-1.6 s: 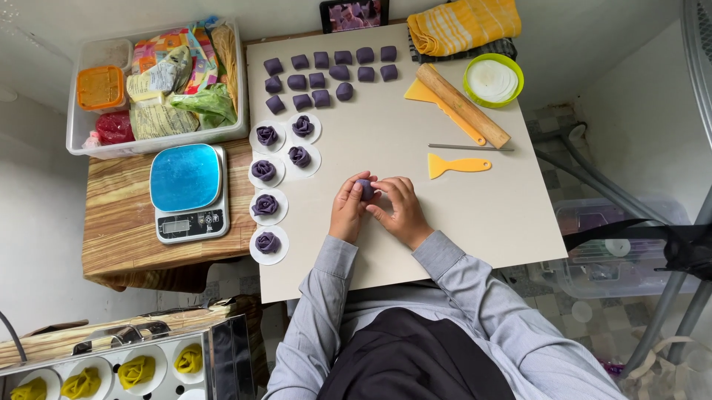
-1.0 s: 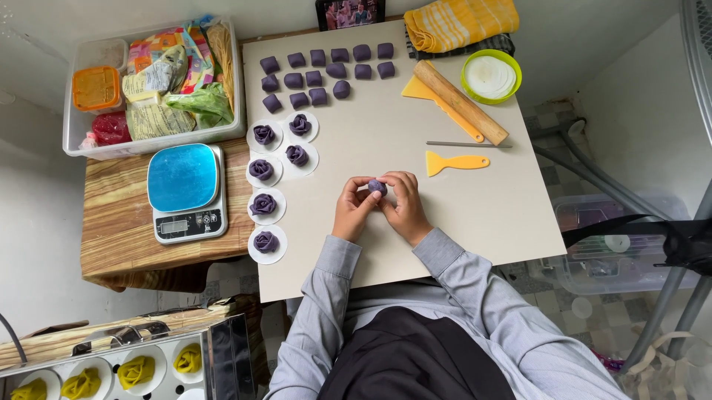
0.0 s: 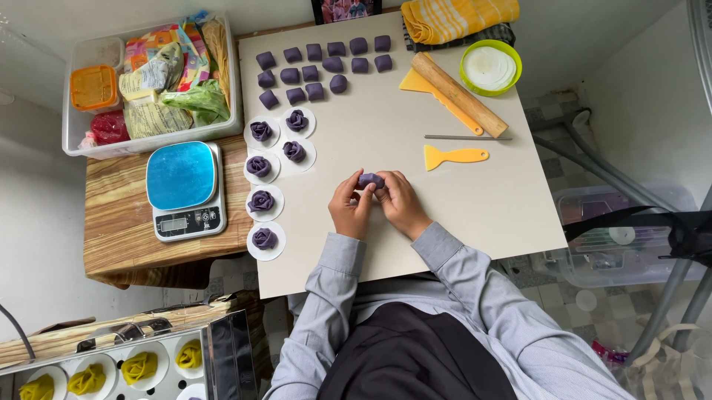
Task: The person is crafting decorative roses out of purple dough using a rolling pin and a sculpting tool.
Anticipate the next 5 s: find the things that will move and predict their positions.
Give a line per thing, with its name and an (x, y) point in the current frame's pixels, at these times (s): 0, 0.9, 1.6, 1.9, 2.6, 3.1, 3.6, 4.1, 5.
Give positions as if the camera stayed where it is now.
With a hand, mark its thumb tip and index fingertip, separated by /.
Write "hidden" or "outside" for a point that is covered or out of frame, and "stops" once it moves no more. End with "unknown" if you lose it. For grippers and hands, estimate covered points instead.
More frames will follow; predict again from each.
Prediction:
purple dough piece: (372, 181) (377, 189) (376, 192) (369, 193) (388, 195) (387, 205) (386, 200) (369, 190) (375, 193)
left hand: (372, 185)/(360, 169) (383, 192)/(378, 188) (385, 192)/(377, 184) (366, 186)/(366, 186) (387, 196)/(377, 211) (398, 207)/(380, 214) (397, 206)/(381, 207) (368, 187)/(370, 191) (375, 190)/(369, 182)
right hand: (375, 186)/(373, 179) (388, 183)/(384, 174) (378, 189)/(379, 191) (373, 197)/(378, 175) (390, 184)/(389, 189) (390, 199)/(390, 198) (397, 176)/(398, 198) (376, 189)/(380, 196) (380, 187)/(382, 191)

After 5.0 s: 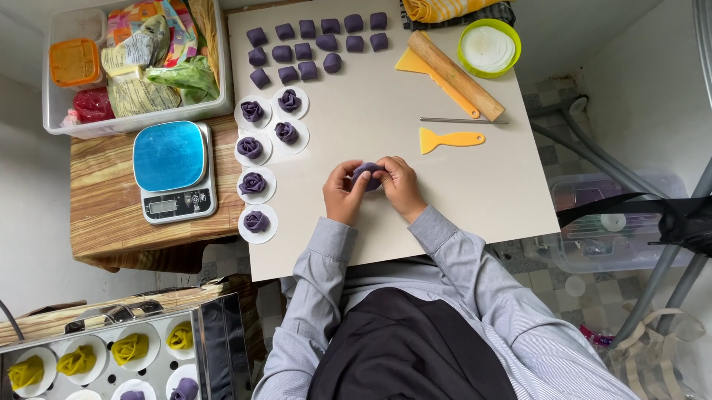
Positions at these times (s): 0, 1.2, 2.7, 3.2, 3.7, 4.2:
purple dough piece: (368, 176) (378, 176) (372, 184) (369, 176) (379, 185) (378, 189)
left hand: (367, 173)/(362, 164) (366, 172)/(364, 172) (375, 180)/(368, 170) (363, 176)/(363, 179) (381, 191)/(374, 194) (382, 189)/(379, 196)
right hand: (373, 170)/(375, 173) (377, 163)/(377, 168) (372, 173)/(376, 177) (380, 165)/(376, 174) (398, 157)/(394, 182) (398, 172)/(378, 173)

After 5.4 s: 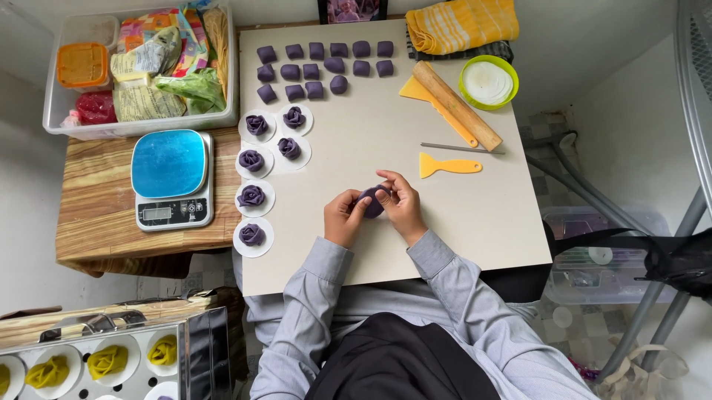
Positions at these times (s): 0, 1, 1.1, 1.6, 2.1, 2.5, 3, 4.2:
wooden rolling pin: (457, 107) (457, 107) (457, 107) (457, 107) (457, 107) (457, 107) (459, 105) (379, 205)
left hand: (369, 197)/(368, 201) (366, 195)/(368, 183) (368, 194)/(372, 189) (366, 193)/(365, 191) (373, 199)/(370, 195) (364, 195)/(363, 188) (387, 211)/(382, 187) (361, 181)/(341, 156)
right hand: (378, 190)/(379, 173) (376, 189)/(372, 189) (376, 190)/(374, 186) (372, 192)/(376, 192) (375, 189)/(376, 193) (374, 188)/(382, 172) (458, 130)/(473, 110) (387, 187)/(381, 166)

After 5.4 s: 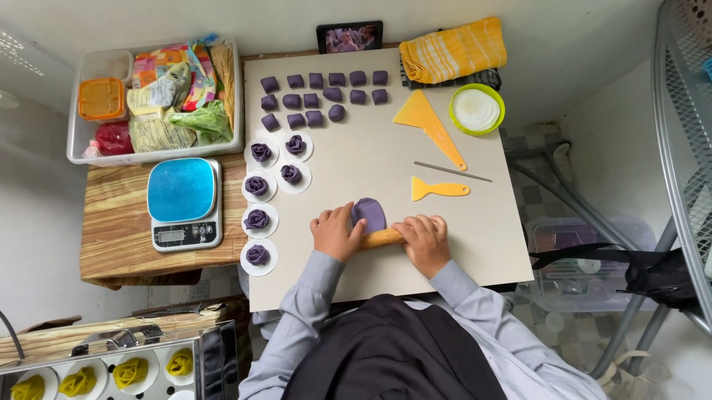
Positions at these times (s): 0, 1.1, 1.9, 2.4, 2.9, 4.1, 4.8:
wooden rolling pin: (384, 237) (445, 231) (453, 229) (448, 230) (447, 231) (445, 231) (377, 225)
left hand: (364, 223)/(352, 206) (374, 208)/(368, 203) (368, 244)/(341, 211) (376, 245)/(334, 214) (363, 236)/(332, 204) (351, 194)/(346, 180) (349, 218)/(333, 198)
right hand: (408, 238)/(394, 227) (453, 242)/(460, 225) (457, 240)/(470, 222) (454, 239)/(465, 224) (454, 239)/(463, 224) (453, 240)/(461, 225) (391, 227)/(391, 205)

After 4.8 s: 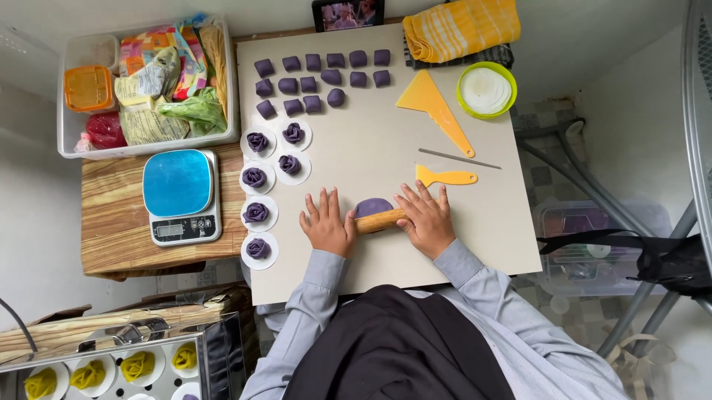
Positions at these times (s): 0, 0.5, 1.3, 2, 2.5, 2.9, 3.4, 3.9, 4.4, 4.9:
wooden rolling pin: (380, 220) (372, 203) (374, 216) (373, 204) (375, 213) (383, 229) (392, 227) (398, 221) (365, 220) (382, 232)
left hand: (351, 211)/(334, 191) (343, 179)/(319, 158) (349, 206)/(335, 184) (347, 189)/(323, 159) (353, 203)/(336, 178) (368, 214)/(349, 185) (410, 185)/(396, 147) (447, 185)/(438, 140) (370, 187)/(373, 157) (392, 185)/(384, 154)
right hand: (395, 222)/(395, 198) (390, 179)/(385, 157) (393, 206)/(392, 179) (388, 184)/(388, 163) (390, 202)/(394, 172) (392, 245)/(401, 229) (387, 251)/(408, 229) (400, 240)/(422, 213) (347, 264)/(357, 219) (378, 263)/(392, 212)

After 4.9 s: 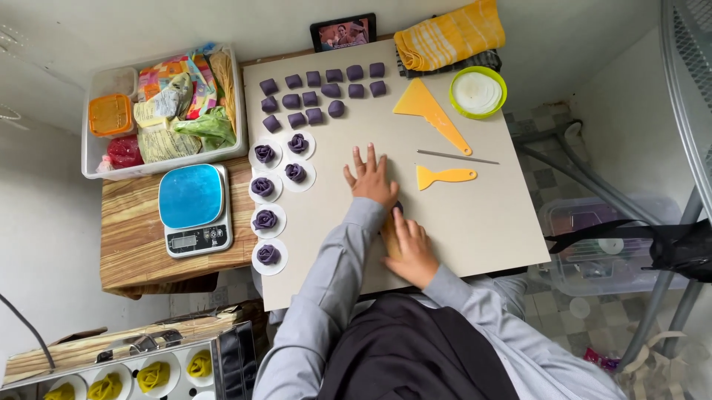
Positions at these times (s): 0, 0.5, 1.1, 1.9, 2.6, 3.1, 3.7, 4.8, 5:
wooden rolling pin: (388, 230) (441, 150) (443, 119) (456, 103) (456, 99) (431, 110) (422, 116) stops
small yellow scraper: (445, 176) (445, 176) (445, 176) (445, 176) (445, 176) (445, 176) (445, 176) (459, 194) (436, 194)
left hand: (394, 186)/(385, 158) (351, 174)/(352, 154) (362, 198)/(370, 161) (343, 184)/(364, 154) (339, 174)/(363, 153) (339, 174)/(365, 156) (337, 175)/(365, 159) (323, 175)/(369, 161) (321, 175)/(367, 160)
right hand: (386, 261)/(396, 209) (457, 189)/(462, 156) (457, 141)/(458, 117) (447, 178)/(455, 166) (483, 103)/(484, 106) (446, 118)/(459, 110) (449, 146)/(465, 118) (459, 186)/(469, 180) (426, 188)/(427, 184)

